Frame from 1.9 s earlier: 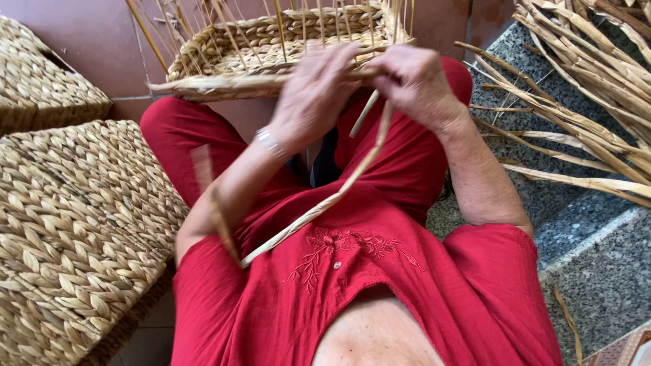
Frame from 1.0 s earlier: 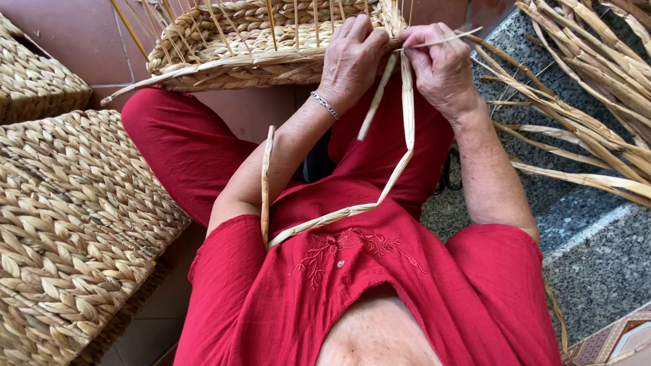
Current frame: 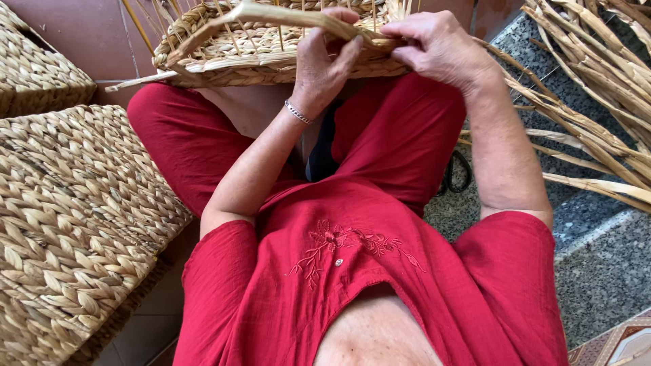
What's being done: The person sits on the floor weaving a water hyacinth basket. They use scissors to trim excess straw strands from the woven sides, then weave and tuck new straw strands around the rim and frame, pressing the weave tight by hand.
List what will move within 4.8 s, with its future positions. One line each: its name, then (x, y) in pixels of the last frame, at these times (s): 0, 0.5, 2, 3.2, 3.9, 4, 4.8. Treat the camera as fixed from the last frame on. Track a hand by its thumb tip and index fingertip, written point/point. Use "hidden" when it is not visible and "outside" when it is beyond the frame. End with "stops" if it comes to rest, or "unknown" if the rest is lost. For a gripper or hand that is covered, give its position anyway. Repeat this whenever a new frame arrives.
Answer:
partly woven basket with yellow frame: (283, 43) (277, 37) (274, 40) (272, 36) (277, 35) (280, 34) (290, 32)
long bent straw strand: (254, 12) (294, 39) (247, 55) (259, 24) (237, 57) (237, 53) (272, 62)
long tapered straw strand: (224, 66) (216, 68) (187, 83) (215, 50) (189, 77) (184, 75) (282, 42)
left hand: (361, 37)/(355, 17) (383, 17)/(373, 8) (318, 73)/(322, 44) (358, 9)/(349, 6) (312, 52)/outside (294, 46)/(294, 19) (215, 60)/(223, 53)
right hand: (396, 54)/(385, 31) (396, 39)/(391, 28) (385, 22)/(397, 10) (378, 35)/(375, 25) (369, 52)/(367, 43) (358, 40)/(364, 37) (382, 9)/(392, 13)

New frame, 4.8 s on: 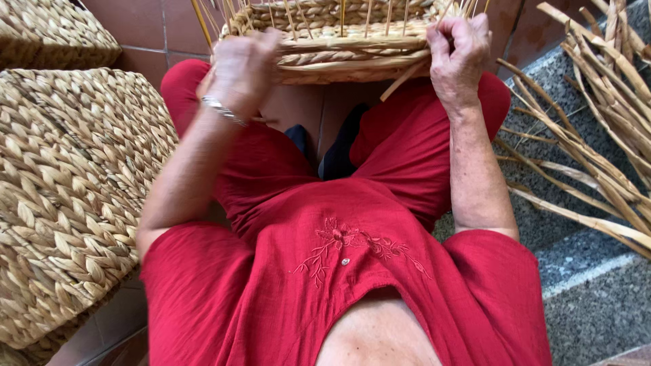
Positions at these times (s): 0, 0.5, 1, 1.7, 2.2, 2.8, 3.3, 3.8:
long bent straw strand: (305, 59) (287, 73) (288, 81) (303, 114) (233, 100) (243, 111) (256, 135) (306, 150)
long tapered straw strand: (325, 44) (308, 52) (299, 62) (306, 60) (313, 57) (266, 38) (260, 25) (259, 84)
left hand: (255, 51)/(264, 45) (190, 68)/(169, 52) (184, 90)/(161, 55) (249, 118)/(235, 83) (294, 62)/(305, 42) (400, 22)/(396, 18) (390, 89)/(399, 63) (345, 71)/(346, 68)
right hand: (430, 28)/(439, 34) (430, 32)/(436, 33) (428, 36)/(435, 37) (431, 38)/(443, 23) (424, 62)/(417, 48) (417, 40)/(416, 33) (408, 44)/(404, 41) (410, 34)/(414, 38)

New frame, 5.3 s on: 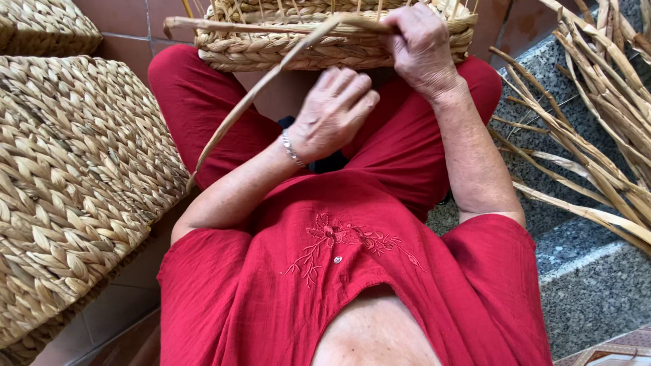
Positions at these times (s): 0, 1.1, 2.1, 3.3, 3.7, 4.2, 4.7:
long bent straw strand: (254, 27) (258, 126) (249, 118) (262, 84) (323, 130) (319, 128) hidden
long tapered straw strand: (270, 76) (210, 18) (271, 79) (326, 3) (236, 28) (302, 32) (267, 32)
left hand: (368, 108)/(377, 93) (349, 59)/(357, 25) (328, 96)/(328, 85) (329, 26)/(348, 36) (298, 20)/outside (301, 43)/(290, 17) (319, 65)/(322, 48)
right hand: (389, 33)/(388, 23) (383, 34)/(379, 30) (369, 20)/(364, 12) (372, 18)/(362, 8) (366, 32)/(364, 32) (361, 12)/outside (353, 41)/(343, 20)

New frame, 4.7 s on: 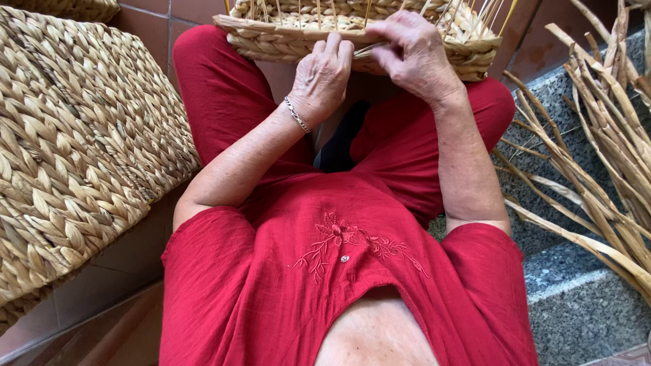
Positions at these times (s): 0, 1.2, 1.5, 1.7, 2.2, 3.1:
left hand: (340, 71)/(345, 56) outside (347, 16)/(346, 9) (338, 32)/outside (313, 24)/(315, 26) (301, 41)/(298, 43)
right hand: (378, 53)/(371, 32) (372, 20)/(369, 19) (388, 17)/outside (382, 25)/outside (523, 18)/(530, 17) (505, 36)/(501, 36)

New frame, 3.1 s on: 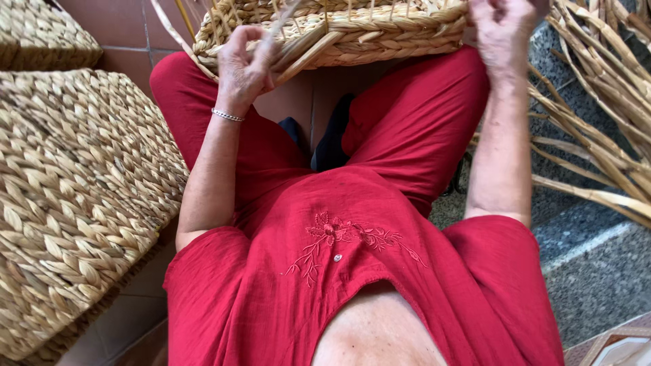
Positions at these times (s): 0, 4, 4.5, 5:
partly woven basket with yellow frame: (334, 28) outside outside outside
left hand: (267, 39)/(266, 41) outside (224, 32)/(218, 5) (198, 9)/outside
right hand: outside (504, 35)/(519, 7) outside outside

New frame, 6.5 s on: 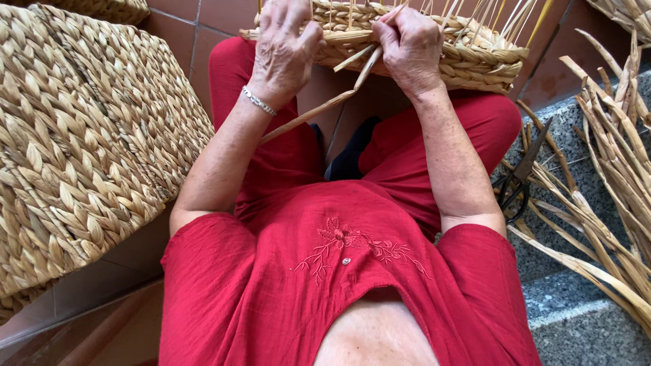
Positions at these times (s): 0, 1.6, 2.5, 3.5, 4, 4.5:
partly woven basket with yellow frame: (392, 43) (389, 34) (398, 40) (368, 38) (373, 31) (419, 58)
right hand: (376, 21)/(380, 22) (375, 16)/(372, 13) (363, 20)/(365, 22) unknown

